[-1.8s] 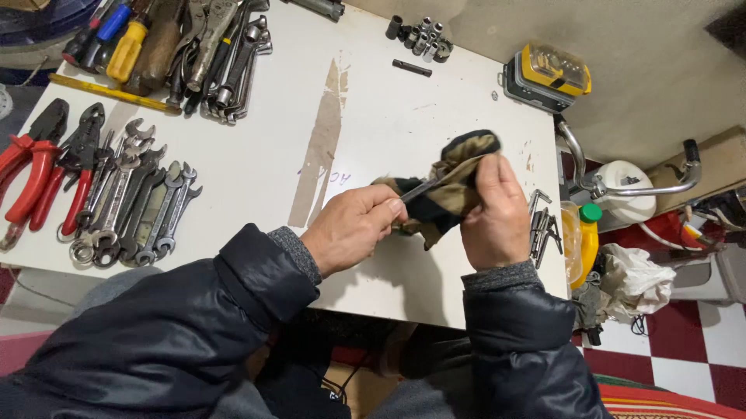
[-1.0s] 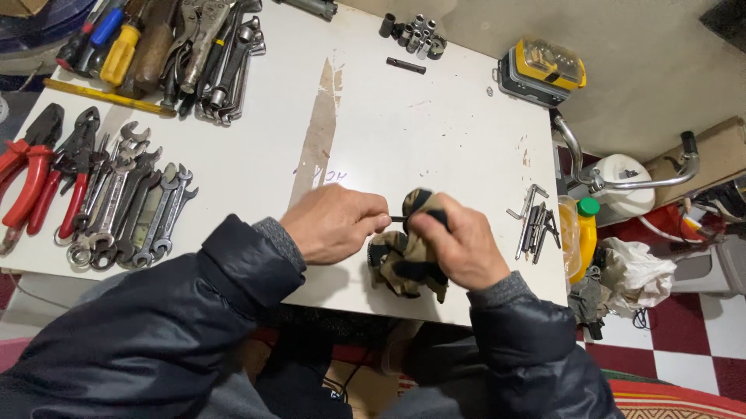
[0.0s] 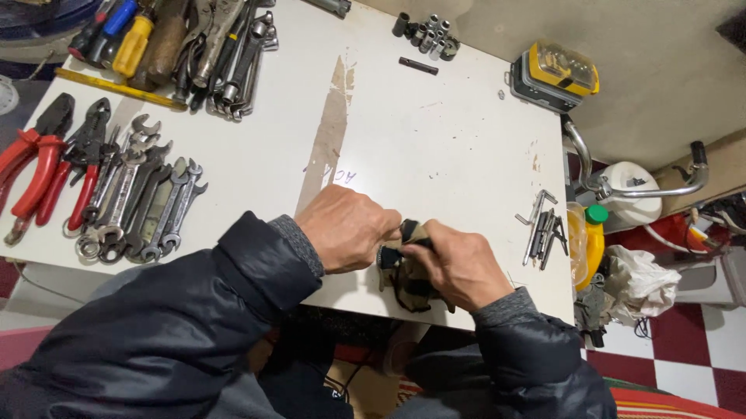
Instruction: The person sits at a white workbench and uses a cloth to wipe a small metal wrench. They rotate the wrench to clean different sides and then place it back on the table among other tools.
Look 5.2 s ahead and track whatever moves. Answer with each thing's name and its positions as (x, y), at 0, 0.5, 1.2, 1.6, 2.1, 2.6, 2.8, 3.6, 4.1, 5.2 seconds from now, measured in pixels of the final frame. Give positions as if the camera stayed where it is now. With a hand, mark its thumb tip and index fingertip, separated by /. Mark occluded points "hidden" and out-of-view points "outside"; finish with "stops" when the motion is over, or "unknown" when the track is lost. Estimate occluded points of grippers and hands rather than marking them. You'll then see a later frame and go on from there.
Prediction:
small open-end wrench: (418, 219) (415, 221) (409, 226) (418, 216) (395, 221) (414, 187) (415, 189) (420, 200) (414, 188) (421, 215)
camouflage cloth: (410, 265) (424, 255) (417, 262) (423, 252) (402, 258) (439, 208) (445, 192) (441, 191) (475, 191) (430, 237)
left hand: (389, 222)/(382, 236) (400, 215)/(400, 235) (394, 215)/(388, 235) (402, 205)/(396, 226) (387, 207)/(367, 222) (396, 185)/(399, 211) (399, 188)/(402, 212) (403, 194)/(403, 231) (396, 181)/(393, 219) (413, 204)/(401, 242)
right hand: (407, 248)/(421, 245) (436, 218)/(431, 214) (427, 232)/(429, 229) (438, 210)/(436, 218) (408, 233)/(411, 240) (494, 170)/(473, 165) (477, 185)/(465, 168) (451, 185)/(449, 167) (534, 178)/(520, 159) (440, 200)/(429, 199)

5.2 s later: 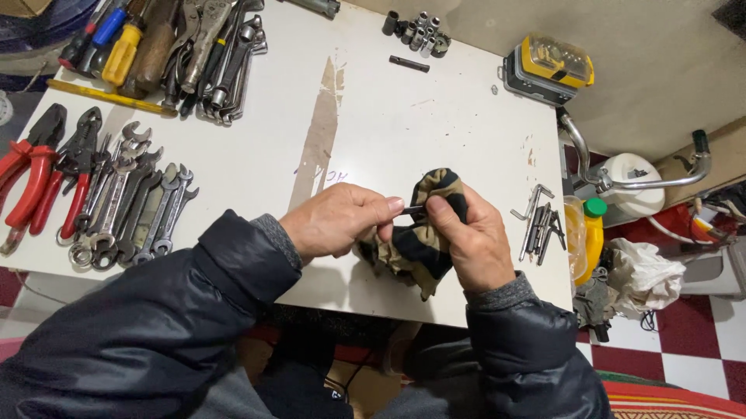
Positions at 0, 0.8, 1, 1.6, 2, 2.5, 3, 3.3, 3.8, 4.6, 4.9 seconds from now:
small open-end wrench: (410, 211) (420, 207) (418, 203) (414, 198) (382, 189) (403, 201) (405, 198) hidden hidden (355, 177) (374, 180)
camouflage cloth: (421, 233) (427, 233) (422, 231) (423, 230) (395, 198) (415, 211) (413, 207) (385, 202) (363, 176) (362, 180) (385, 171)
left hand: (403, 201)/(392, 239) (410, 195)/(409, 231) (410, 192)/(408, 232) (403, 191)/(402, 227) (380, 200)/(379, 212) (391, 217)/(376, 229) (394, 210)/(381, 225) (378, 209)/(364, 226) (361, 191)/(349, 210) (362, 194)/(352, 212) (369, 187)/(369, 202)
right hand: (429, 195)/(419, 195) (449, 179)/(441, 192) (447, 175)/(439, 189) (450, 168)/(439, 184) (402, 189)/(398, 173) (447, 154)/(434, 157) (447, 154)/(433, 157) (389, 188)/(393, 188) (381, 170)/(373, 165) (372, 182)/(372, 179) (394, 152)/(403, 134)

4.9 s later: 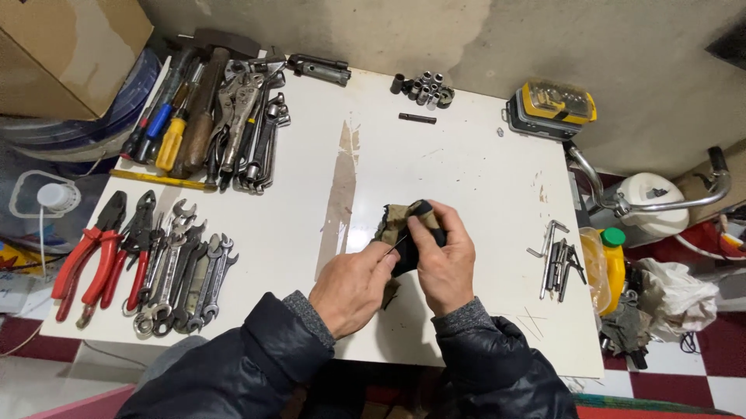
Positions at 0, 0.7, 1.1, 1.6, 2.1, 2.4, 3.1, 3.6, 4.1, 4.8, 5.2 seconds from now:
small open-end wrench: (395, 246) (397, 237) (396, 238) (408, 215) (395, 219) (387, 219) (377, 225) (378, 225) (395, 220) (405, 229) (382, 225)
camouflage cloth: (404, 235) (411, 251) (411, 248) (396, 257) (419, 230) (412, 237) (394, 242) (397, 239) (423, 226) (427, 241) (398, 244)
left hand: (391, 254)/(392, 264) (393, 250)/(384, 265) (393, 248)/(384, 264) (385, 247)/(377, 259) (388, 222)/(400, 247) (376, 227)/(385, 228) (370, 212)/(383, 231) (373, 212)/(375, 238) (379, 218)/(390, 219) (384, 242)/(396, 239) (376, 206)/(377, 248)
right hand: (411, 219)/(418, 201) (409, 225)/(420, 210) (406, 224)/(412, 214) (391, 237)/(392, 229) (435, 212)/(436, 196) (433, 216)/(434, 196) (395, 236)/(396, 219) (397, 235)/(396, 220) (455, 201)/(446, 188) (453, 202)/(450, 198) (395, 233)/(396, 220)

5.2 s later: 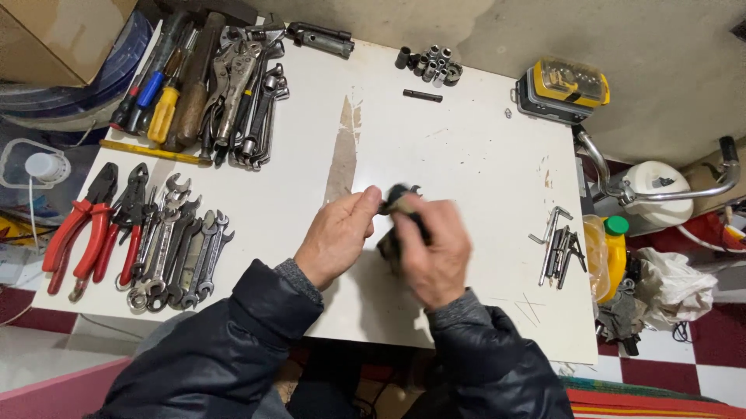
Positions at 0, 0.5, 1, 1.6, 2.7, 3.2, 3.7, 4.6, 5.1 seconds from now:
small open-end wrench: (381, 206) (378, 205) (374, 203) (401, 195) (400, 195) (397, 202) (395, 201) (402, 216) (397, 206)
camouflage cloth: (397, 226) (387, 223) (414, 212) (385, 225) (377, 246) (372, 253) (371, 260) (422, 238) (418, 230)
left hand: (375, 186)/(375, 229) (363, 178)/(372, 231) (352, 174)/(381, 214) (358, 176)/(374, 227) (354, 173)/(377, 203) (358, 178)/(383, 195) (360, 181)/(382, 203) (387, 217)/(389, 234) (379, 192)/(389, 228)
right hand: (395, 214)/(396, 200) (388, 222)/(385, 202) (421, 204)/(423, 185) (387, 226)/(373, 211) (388, 225)/(384, 203) (374, 230)/(363, 215) (378, 226)/(366, 216) (434, 209)/(444, 187) (441, 195)/(450, 177)

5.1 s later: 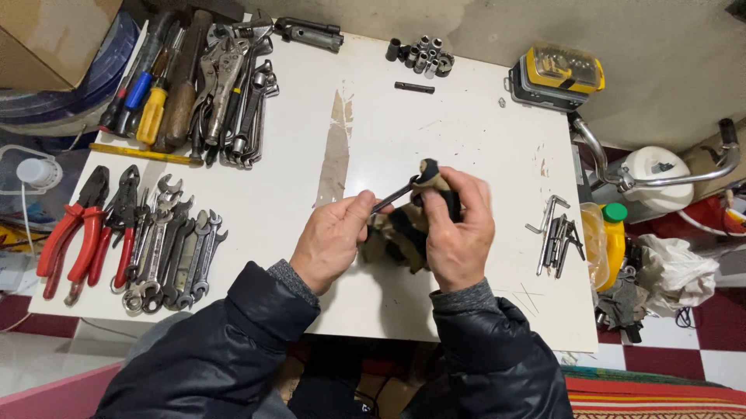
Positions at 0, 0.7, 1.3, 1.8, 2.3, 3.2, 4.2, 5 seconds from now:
small open-end wrench: (387, 200) (391, 193) (373, 206) (377, 204) (376, 202) (376, 201) (396, 208) (391, 209)
camouflage cloth: (409, 223) (367, 255) (389, 224) (394, 219) (392, 219) (391, 227) (422, 223) (404, 235)
left hand: (369, 186)/(381, 223) (353, 181)/(373, 215) (359, 180)/(381, 210) (359, 182)/(383, 204) (357, 184)/(382, 203) (362, 186)/(381, 204) (390, 212)/(396, 217) (386, 221)/(385, 225)
right hand: (431, 188)/(440, 169) (375, 219)/(373, 205) (403, 210)/(399, 191) (409, 202)/(405, 188) (408, 202)/(401, 188) (409, 199)/(400, 188) (453, 182)/(456, 172) (411, 191)/(409, 182)

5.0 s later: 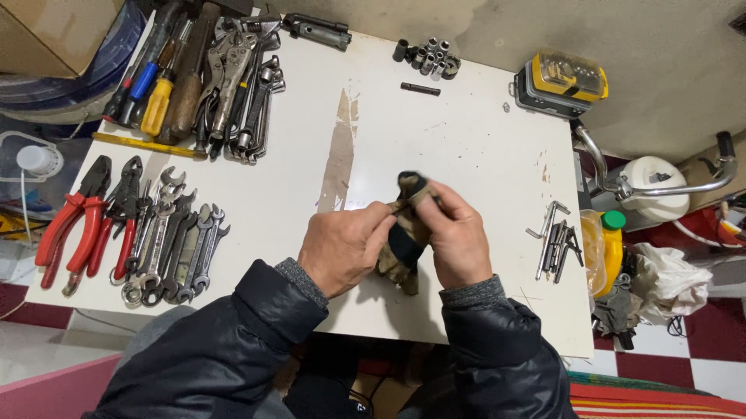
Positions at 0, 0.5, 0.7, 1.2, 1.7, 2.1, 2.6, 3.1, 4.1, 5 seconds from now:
small open-end wrench: (396, 207) (396, 207) (390, 208) (394, 199) (394, 198) (384, 213) (397, 215) (410, 218) (383, 231) (403, 218)
camouflage cloth: (407, 234) (411, 224) (405, 235) (409, 221) (422, 218) (402, 245) (408, 245) (417, 246) (399, 261) (422, 231)
left hand: (391, 219)/(389, 223) (385, 209)/(387, 218) (390, 223)/(385, 233) (381, 203)/(385, 211) (381, 198)/(389, 210) (375, 204)/(378, 211) (390, 210)/(390, 222) (399, 218)/(403, 230) (380, 223)/(370, 233) (391, 219)/(392, 231)
right hand: (416, 191)/(414, 182) (435, 186)/(429, 175) (403, 203)/(405, 187) (429, 187)/(428, 172) (468, 179)/(462, 170) (412, 212)/(403, 206) (420, 206)/(415, 217) (441, 201)/(433, 217) (403, 242)/(404, 256) (432, 208)/(420, 216)

